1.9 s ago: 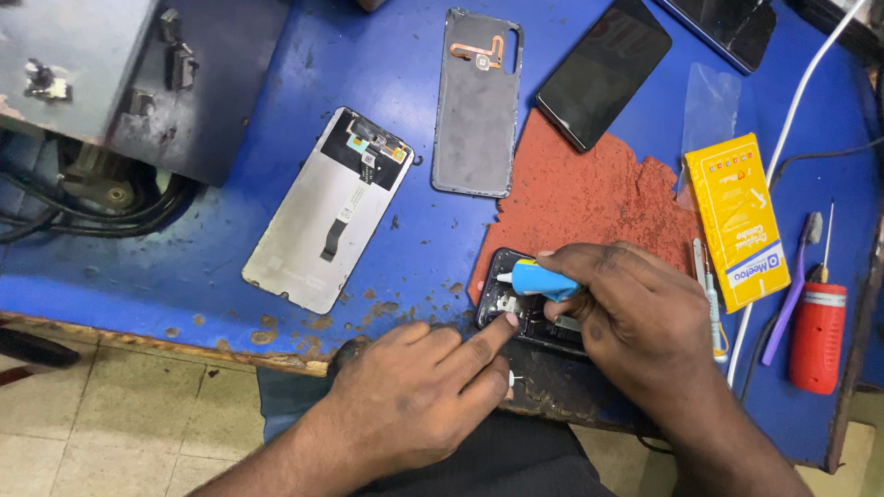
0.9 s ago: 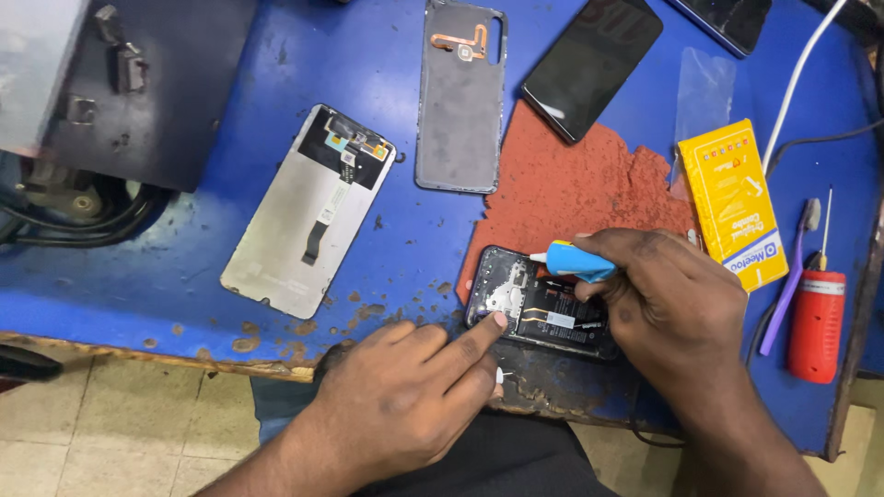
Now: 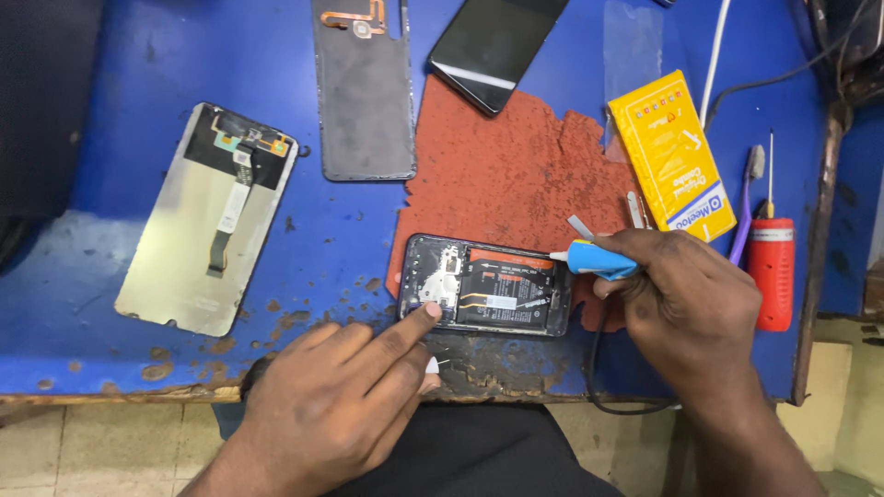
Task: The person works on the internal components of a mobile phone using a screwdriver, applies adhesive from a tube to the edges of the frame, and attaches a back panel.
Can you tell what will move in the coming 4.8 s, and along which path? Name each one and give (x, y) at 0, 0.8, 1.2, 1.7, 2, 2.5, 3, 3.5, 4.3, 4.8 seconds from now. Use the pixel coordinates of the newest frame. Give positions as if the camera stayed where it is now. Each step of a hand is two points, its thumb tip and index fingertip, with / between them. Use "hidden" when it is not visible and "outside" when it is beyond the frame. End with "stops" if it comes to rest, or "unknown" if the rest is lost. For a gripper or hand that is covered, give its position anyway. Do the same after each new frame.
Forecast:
blue and white glue tube: (601, 260) (629, 284) (624, 307) (616, 344) (606, 345) (578, 341) (541, 336) (502, 333) (456, 328) (456, 299)
small white pin cap: (432, 364) (431, 364) (430, 363) (431, 364) (432, 365) (431, 366) (409, 372) (380, 381) hidden hidden
smartphone under repair: (485, 286) (501, 284) (504, 281) (510, 286) (512, 290) (502, 292) (481, 301) (447, 300) (418, 286) (402, 269)
left hand: (427, 379)/(413, 359) (425, 377)/(414, 353) (430, 376)/(412, 355) (427, 379)/(416, 354) (429, 379)/(419, 356) (429, 383)/(417, 361) (408, 383)/(396, 357) (372, 395)/(355, 388) (375, 403)/(365, 384) (375, 404)/(368, 383)
right hand: (612, 264)/(599, 246) (650, 287)/(642, 264) (644, 308)/(634, 290) (627, 346)/(626, 318) (625, 346)/(616, 321) (607, 339)/(587, 313) (554, 332)/(548, 307) (539, 334)/(509, 303) (477, 321)/(456, 297) (499, 295)/(455, 263)

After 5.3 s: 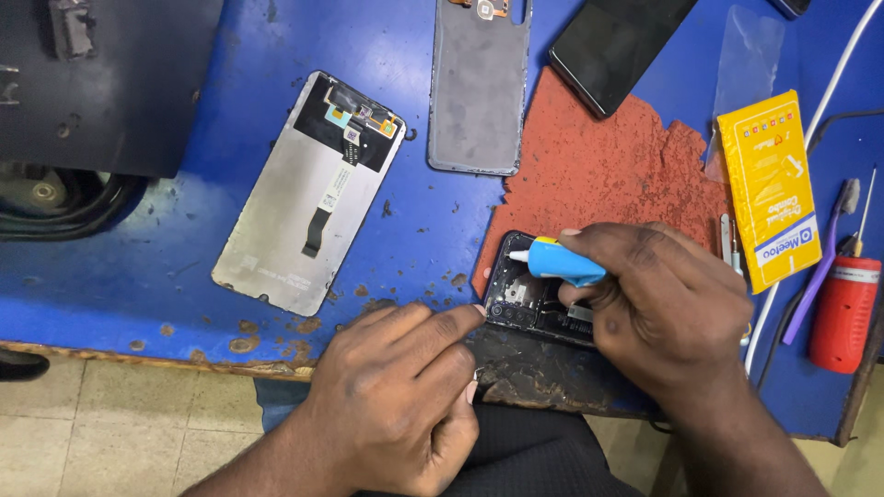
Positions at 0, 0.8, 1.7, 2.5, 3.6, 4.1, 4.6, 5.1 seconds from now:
blue and white glue tube: (564, 262) (622, 259) (602, 265) (598, 264) (705, 119) stops
small white pin cap: hidden (474, 323) (549, 295) (539, 287) (658, 91) (647, 102) stops
smartphone under repair: (550, 295) (530, 303) stops
phone back panel, blue with grey inside: (479, 80) (479, 80) (479, 80) (479, 80) (469, 58) (673, 38) (613, 178) (613, 157)
left hand: (458, 392)/(454, 375) (462, 338)/(468, 305) (588, 344)/(585, 330) (575, 335)/(573, 322) (438, 20)/outside (623, 54)/(588, 8) (570, 173)/(587, 195) (581, 167)/(593, 180)
right hand: (583, 262)/(577, 229) (634, 275)/(646, 239) (668, 299)/(624, 253) (657, 299)/(613, 256) (719, 198)/(794, 130) (745, 257)/(806, 236) (608, 290)/(639, 278) (570, 269)/(595, 264)

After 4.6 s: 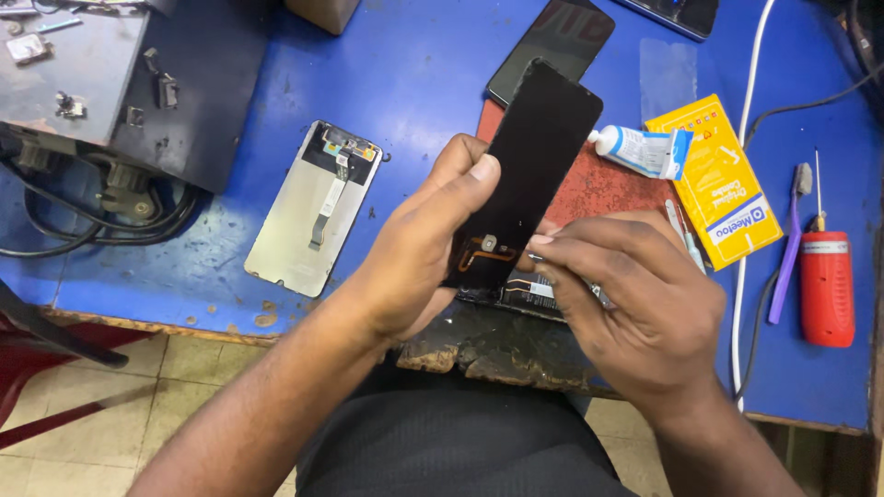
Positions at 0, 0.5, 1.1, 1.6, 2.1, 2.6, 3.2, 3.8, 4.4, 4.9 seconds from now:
smartphone under repair: (525, 291) (525, 291) (525, 291) (525, 291) (525, 291) (525, 291) (525, 291) (525, 291) (546, 242) (536, 232)
phone back panel, blue with grey inside: (525, 173) (524, 160) (584, 172) (574, 176) (573, 176) (572, 177) (577, 180) (581, 198) (545, 264) (536, 257)
left hand: (480, 165)/(506, 186) (483, 158)/(512, 177) (568, 230)/(549, 175) (567, 227)/(544, 176) (567, 226)/(540, 179) (565, 230)/(540, 182) (569, 231)/(551, 181) (568, 262)/(562, 180) (517, 296)/(528, 182) (474, 295)/(481, 253)
right hand: (535, 257)/(545, 236) (512, 251)/(521, 237) (526, 260)/(528, 236) (529, 265)/(521, 251) (530, 282)/(523, 270) (534, 290)/(520, 273) (533, 291)/(522, 273) (684, 234)/(688, 231) (569, 327)/(558, 267) (561, 324)/(544, 272)

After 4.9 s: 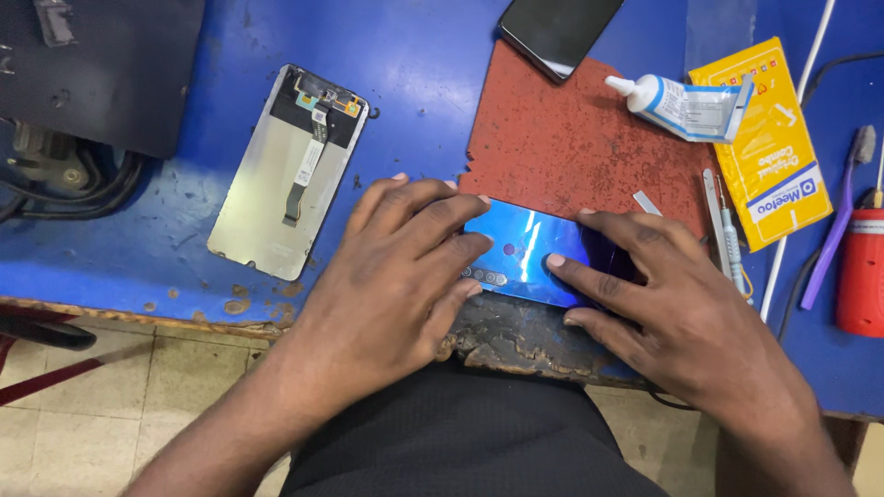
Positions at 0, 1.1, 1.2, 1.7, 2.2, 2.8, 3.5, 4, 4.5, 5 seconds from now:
smartphone under repair: (544, 260) (555, 261) (555, 264) (562, 263) (558, 263) (552, 259) (564, 232) (552, 254) (541, 270) (561, 261)
phone back panel, blue with grey inside: (544, 255) (553, 257) (552, 261) (558, 260) (554, 258) (551, 256) (564, 219) hidden hidden hidden
left hand: (470, 295)/(478, 247) (505, 300)/(516, 216) (505, 300)/(517, 215) (530, 305)/(533, 215) (518, 302)/(520, 204) (431, 289)/(464, 227) (518, 229)/(507, 191) (529, 211)/(531, 134) (542, 243)/(543, 122) (563, 272)/(572, 155)
right hand: (570, 323)/(553, 265) (584, 331)/(562, 296) (601, 331)/(586, 294) (604, 336)/(587, 299) (592, 327)/(594, 295) (585, 327)/(596, 293) (607, 261)/(610, 214) (591, 286)/(636, 201) (573, 293)/(623, 198) (581, 285)/(591, 220)

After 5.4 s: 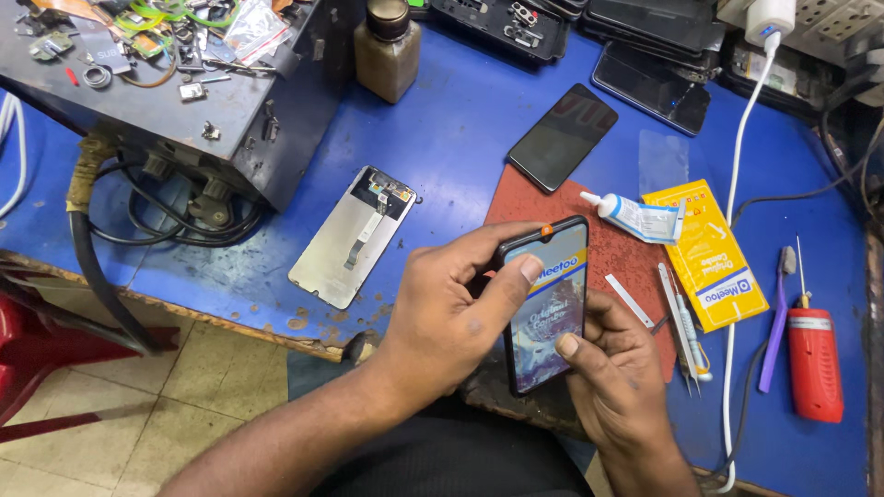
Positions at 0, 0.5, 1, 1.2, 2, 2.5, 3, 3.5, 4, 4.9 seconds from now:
smartphone under repair: (544, 305) (529, 278) (525, 282) (526, 291) (563, 123) (556, 133) (534, 107) (522, 103) (559, 147) (597, 189)
left hand: (533, 266)/(544, 234) (468, 244)/(564, 239) (469, 240)/(556, 262) (475, 249)/(556, 265) (509, 68)/(605, 113) (496, 89)/(594, 104) (461, 77)/(566, 74) (453, 72)/(550, 76) (501, 116)/(586, 125) (552, 159)/(607, 181)
right hand: (567, 339)/(564, 295) (547, 327)/(599, 272) (568, 327)/(616, 263) (522, 322)/(564, 230) (570, 232)/(602, 171) (543, 255)/(572, 190) (550, 242)/(571, 189) (553, 238)/(576, 184) (550, 234)/(584, 170) (560, 231)/(582, 175)

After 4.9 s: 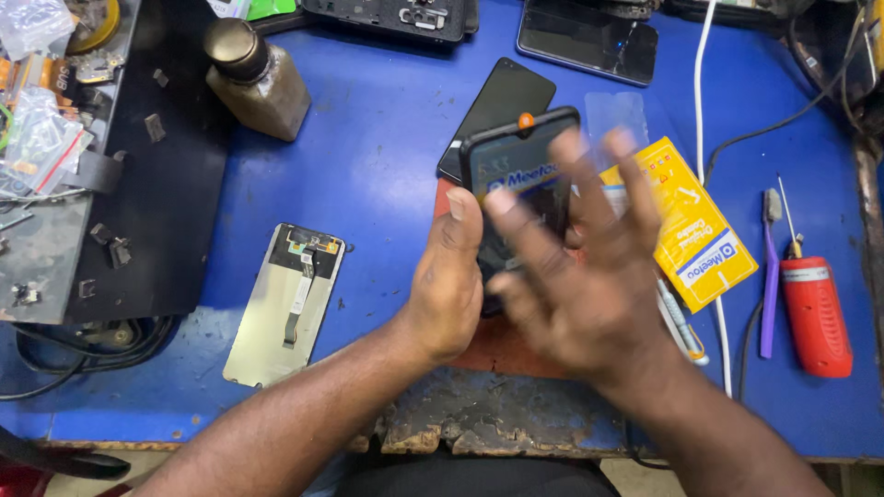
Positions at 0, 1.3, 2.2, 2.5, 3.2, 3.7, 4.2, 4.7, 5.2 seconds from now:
smartphone under repair: (522, 207) (504, 202) (497, 192) (514, 209) (493, 193) (480, 183) (485, 190) (493, 193) (496, 197)
left hand: (451, 194)/(538, 187) (436, 145)/(540, 159) (420, 135)/(533, 151) (448, 152)/(553, 176) (419, 135)/(542, 167) (397, 130)/(518, 143) (404, 136)/(531, 166) (413, 138)/(540, 172) (416, 142)/(541, 175)
right hand: (487, 273)/(497, 199) (547, 267)/(547, 245) (522, 324)/(508, 296) (553, 267)/(573, 192) (542, 279)/(535, 249) (564, 307)/(537, 275) (584, 273)/(561, 255) stops

